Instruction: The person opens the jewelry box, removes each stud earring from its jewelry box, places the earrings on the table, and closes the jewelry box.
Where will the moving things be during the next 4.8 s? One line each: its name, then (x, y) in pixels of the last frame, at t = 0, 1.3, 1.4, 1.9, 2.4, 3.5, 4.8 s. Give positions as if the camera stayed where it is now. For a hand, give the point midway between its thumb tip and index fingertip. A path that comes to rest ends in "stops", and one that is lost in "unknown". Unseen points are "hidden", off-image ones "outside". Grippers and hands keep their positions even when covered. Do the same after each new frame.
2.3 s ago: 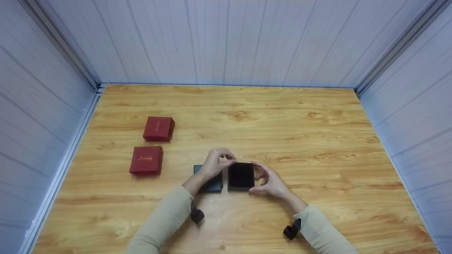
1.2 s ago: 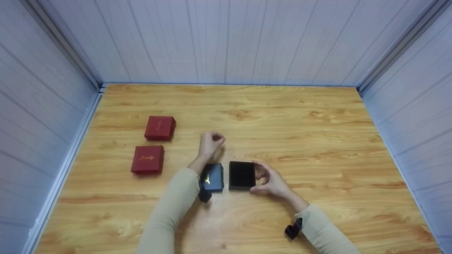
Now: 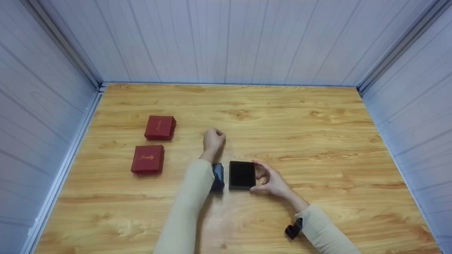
left hand: (221, 135) (218, 133) (218, 134) (218, 136) (219, 141) (216, 169) (213, 176)

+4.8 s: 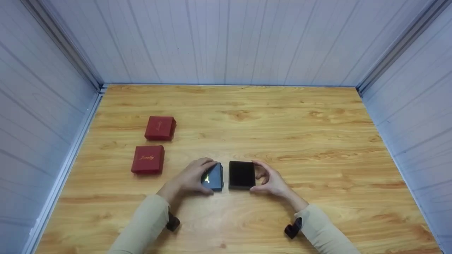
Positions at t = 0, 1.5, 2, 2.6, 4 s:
dark green jewelry box lid: (210, 176) (229, 172) (236, 173) (241, 174) (245, 174)
dark green jewelry box base: (242, 175) (246, 175) (250, 176) (253, 178) hidden
left hand: (213, 176) (230, 170) (238, 171) (243, 172) (247, 173)

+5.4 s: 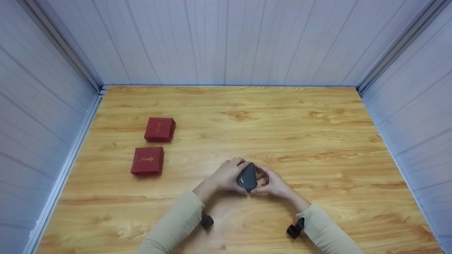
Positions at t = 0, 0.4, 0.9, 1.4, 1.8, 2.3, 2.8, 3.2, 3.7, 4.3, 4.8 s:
dark green jewelry box lid: (245, 176) (244, 177) (241, 178) (241, 178) (241, 178) (240, 178) (239, 178) (240, 179) (245, 177) (258, 169) (267, 163)
red jewelry box lid: (147, 160) (147, 160) (147, 160) (147, 160) (147, 160) (147, 160) (154, 161) stops
left hand: (247, 176) (245, 174) (229, 168) (205, 160) (188, 158) (170, 159) (159, 159) (156, 160) stops
right hand: (251, 176) (251, 173) (244, 173) (236, 178) (234, 180) (232, 179) (231, 180) (232, 180) (238, 177) (251, 169) (260, 163)

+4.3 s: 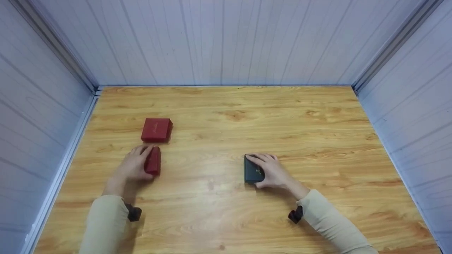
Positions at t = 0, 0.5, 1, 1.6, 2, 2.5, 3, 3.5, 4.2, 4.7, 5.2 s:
dark green jewelry box lid: (256, 169) (265, 163) (271, 154) (274, 144) (276, 138) (280, 132) (282, 127) (283, 126) (284, 126) stops
red jewelry box lid: (152, 161) (154, 160) (163, 162) (185, 165) (196, 167) (209, 171) (225, 175) (239, 179) (251, 189) (249, 186) (249, 186)
left hand: (151, 159) (152, 158) (161, 161) (183, 164) (195, 167) (208, 171) (223, 174) (237, 177) (249, 188) stops
right hand: (248, 169) (258, 162) (264, 153) unknown

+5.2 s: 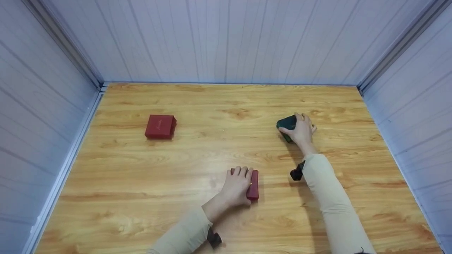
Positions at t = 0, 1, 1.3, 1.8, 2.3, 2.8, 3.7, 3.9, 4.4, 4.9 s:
right hand: (285, 119) (280, 130) (278, 137) (274, 152) (267, 168) (262, 181) (255, 184) stops

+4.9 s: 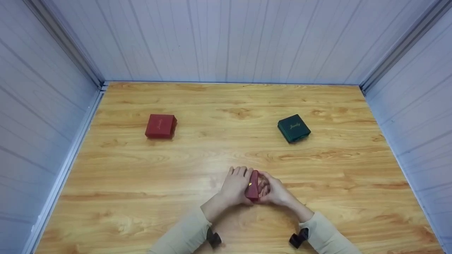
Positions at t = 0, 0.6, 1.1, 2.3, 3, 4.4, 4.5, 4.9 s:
red jewelry box lid: (251, 184) (250, 183) (250, 183) (246, 181) (229, 177) (210, 179) stops
red jewelry box base: hidden hidden hidden (254, 193) (245, 185) stops
left hand: (251, 185) (251, 184) (251, 184) (248, 182) (231, 178) (212, 180) (212, 180) (214, 176)

